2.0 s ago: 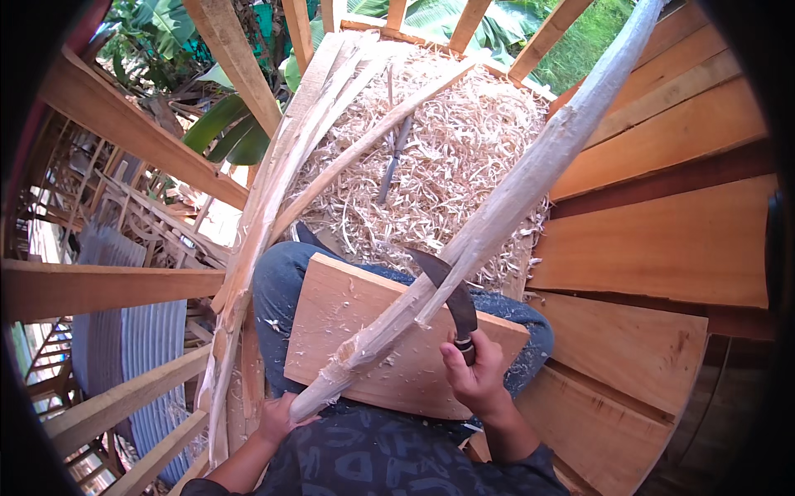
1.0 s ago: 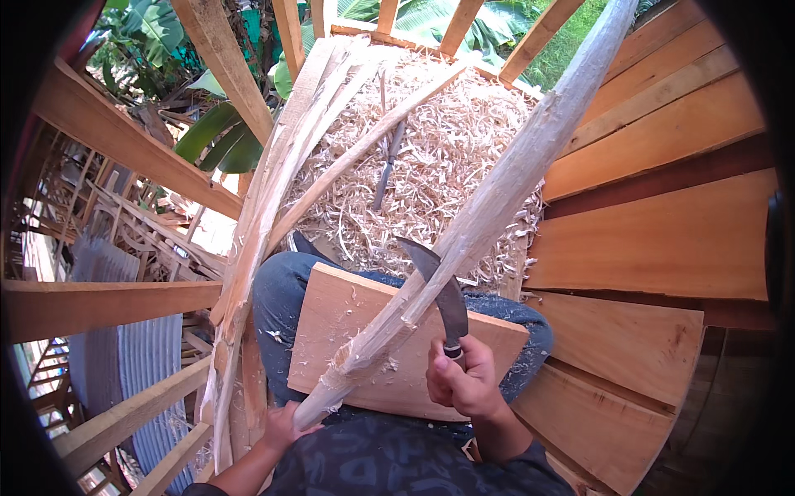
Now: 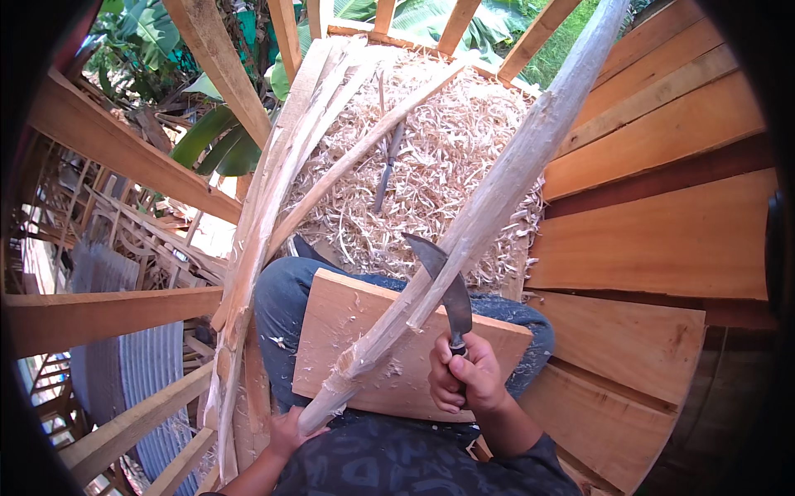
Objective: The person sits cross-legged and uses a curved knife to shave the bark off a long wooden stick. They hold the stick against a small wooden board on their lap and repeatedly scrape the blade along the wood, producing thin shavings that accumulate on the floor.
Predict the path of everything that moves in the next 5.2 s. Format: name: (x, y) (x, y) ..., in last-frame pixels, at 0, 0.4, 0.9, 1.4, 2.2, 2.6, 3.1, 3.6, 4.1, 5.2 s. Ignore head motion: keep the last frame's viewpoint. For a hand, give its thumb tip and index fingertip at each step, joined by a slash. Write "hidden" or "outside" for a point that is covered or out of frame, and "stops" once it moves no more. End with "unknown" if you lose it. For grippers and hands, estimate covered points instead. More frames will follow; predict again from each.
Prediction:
long pale wooden stick: (482, 218) (479, 214) (474, 207) (476, 206) (479, 199) (488, 201) (487, 198) (484, 198) (491, 197) (474, 186)
curved knife: (456, 300) (451, 299) (447, 298) (457, 287) (469, 281) (469, 283) (485, 277) (474, 274) (504, 273) (493, 265)
left hand: (329, 431)/(304, 414) (328, 430)/(304, 414) (327, 429)/(303, 413) (328, 427)/(304, 412) (324, 426)/(303, 408) (324, 425)/(303, 410) (321, 423)/(302, 409) (320, 423)/(303, 410) (313, 417)/(299, 406) (312, 413)/(297, 401)
right hand: (454, 358)/(446, 360) (425, 348)/(434, 348) (420, 339)/(431, 335) (430, 338)/(438, 337) (441, 342)/(446, 341) (435, 326)/(446, 322) (459, 339)/(464, 334) (446, 315)/(460, 308) (479, 331)/(482, 326) (467, 315)/(473, 309)

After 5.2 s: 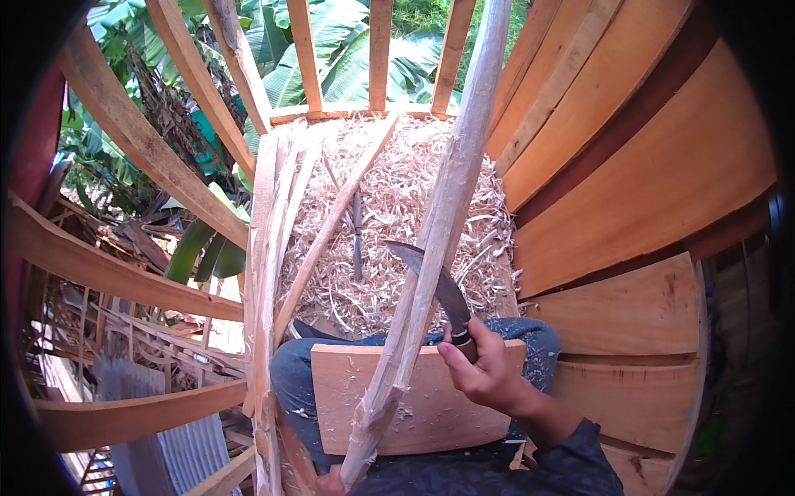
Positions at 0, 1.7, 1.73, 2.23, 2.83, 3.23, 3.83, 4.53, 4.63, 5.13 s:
long pale wooden stick: (441, 226) (427, 221) (427, 221) (459, 256) (490, 294) (494, 298) (498, 302) (451, 316) (452, 315) (464, 315)
curved knife: (452, 300) (446, 293) (445, 293) (462, 347) (458, 402) (457, 405) (457, 402) (446, 373) (443, 376) (444, 400)
left hand: (356, 471)/(339, 464) (357, 474)/(336, 466) (356, 475)/(336, 468) (345, 494)/(321, 485) outside/(314, 487) outside/(314, 488) outside/(317, 491) outside outside outside
right hand: (442, 350)/(447, 343) (439, 336)/(450, 351) (441, 339)/(452, 356) (456, 383)/(473, 398) (451, 434)/(463, 442) (445, 432)/(455, 437) (440, 425)/(446, 427) (439, 413)/(460, 423) (440, 414)/(461, 424) (461, 431)/(478, 441)

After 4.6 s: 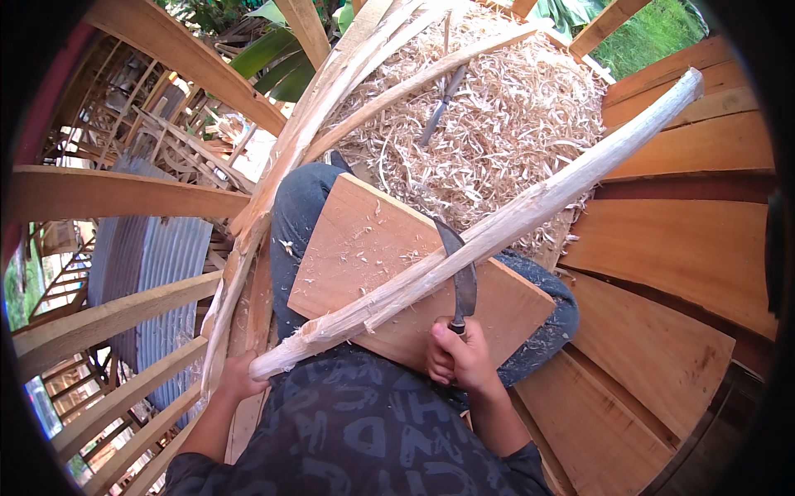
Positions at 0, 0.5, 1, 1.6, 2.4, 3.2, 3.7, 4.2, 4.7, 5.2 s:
long pale wooden stick: (491, 236) (501, 244) (506, 255) (494, 262) (497, 250) (484, 255) (480, 249) (478, 252) (475, 244) (480, 244)
curved knife: (465, 284) (453, 311) (450, 314) (451, 312) (448, 308) (448, 309) (443, 310) (457, 302) (454, 299) (450, 303)
left hand: (267, 382)/(256, 365) (262, 369)/(251, 358) (261, 369)/(251, 359) (254, 381)/(244, 368) (262, 377)/(251, 365) (257, 386)/(246, 374) (261, 378)/(250, 368) (254, 386)/(242, 373) stops
right hand: (437, 325)/(450, 349) (451, 359)/(458, 380) (428, 351)/(434, 368) (425, 338)/(430, 352) (426, 343)/(429, 365) (425, 336)/(426, 347) (422, 349)/(425, 370) (438, 325)/(443, 339) (430, 339)/(431, 358) (429, 326)/(433, 338)

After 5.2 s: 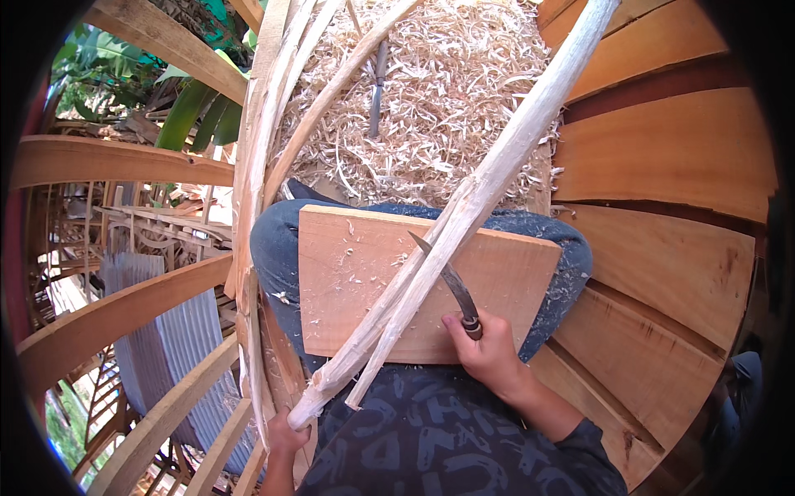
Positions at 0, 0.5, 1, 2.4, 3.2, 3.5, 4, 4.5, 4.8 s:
long pale wooden stick: (468, 208) (451, 201) (460, 204) (474, 211) (457, 207) (463, 197) (464, 192) (478, 199) (483, 204)
curved knife: (458, 290) (452, 283) (449, 292) (485, 268) (425, 329) (554, 230) (457, 304) (459, 298) (473, 273)
right hand: (447, 320)/(454, 329) (451, 333)/(459, 352) (446, 319)/(453, 325) (470, 312)/(479, 334) (447, 341)/(453, 341) (525, 281)/(521, 295) (476, 342)/(479, 339) (493, 319)/(482, 324) (504, 297)/(494, 301)

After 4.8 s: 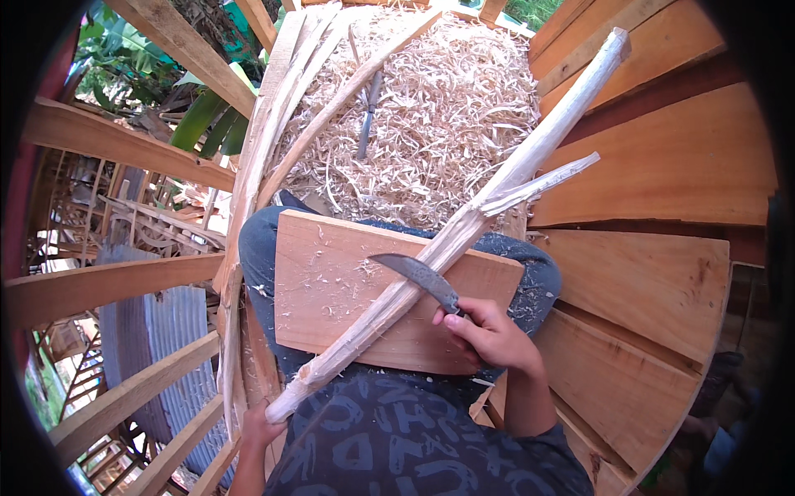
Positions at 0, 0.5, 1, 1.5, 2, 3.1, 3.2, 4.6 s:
long pale wooden stick: (463, 229) (476, 237) (479, 229) (479, 235) (476, 231) (376, 220) (375, 222) (413, 222)
curved knife: (431, 281) (495, 230) (426, 283) (481, 242) (540, 229) (494, 269) (491, 269) (372, 313)
left hand: (287, 422)/(271, 411) (291, 418)/(277, 409) (291, 418)/(278, 410) (294, 419)/(278, 411) (296, 420)/(281, 411) (303, 420)/(281, 410) (304, 418)/(283, 410) (318, 400)/(304, 384)
right hand: (459, 305)/(451, 310) (490, 276)/(482, 281) (461, 305)/(457, 310) (475, 291)/(467, 298) (517, 277)/(514, 282) (475, 290)/(477, 324) (474, 289)/(476, 324) (369, 329)/(413, 331)

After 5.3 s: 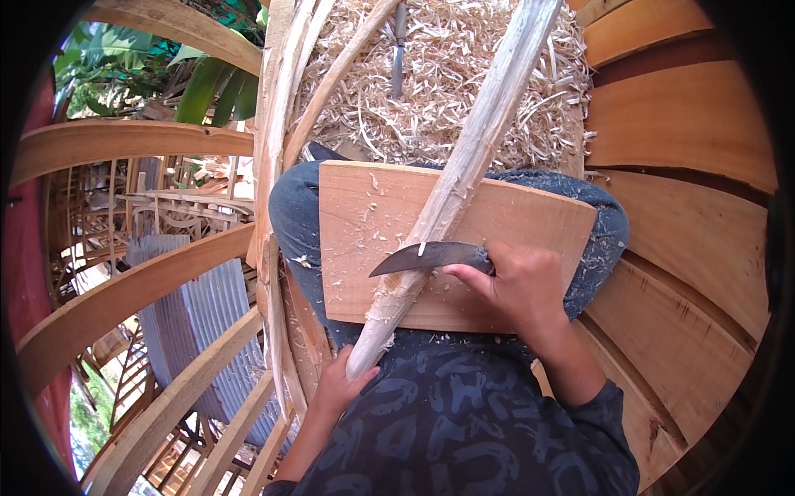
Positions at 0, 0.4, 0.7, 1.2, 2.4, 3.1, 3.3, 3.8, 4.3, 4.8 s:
long pale wooden stick: (468, 161) (469, 159) (468, 157) (469, 158) (468, 150) (452, 152) (454, 152) (477, 153) (477, 151) (485, 148)
curved knife: (452, 254) (459, 243) (461, 239) (464, 229) (474, 218) (431, 267) (433, 275) (473, 222) (464, 234) (432, 279)
left hand: (379, 369)/(361, 356) (380, 369)/(362, 356) (381, 368)/(362, 354) (382, 367)/(363, 355) (382, 365)/(363, 349) (377, 362)/(362, 342) stops
right hand: (447, 273)/(498, 272) (453, 261)/(505, 260) (454, 256)/(507, 256) (460, 244)/(510, 245) (502, 269)/(501, 264) (472, 303)/(466, 301) (475, 302)/(465, 297) (495, 282)/(489, 279) (474, 282)/(480, 270) (473, 301)/(466, 300)

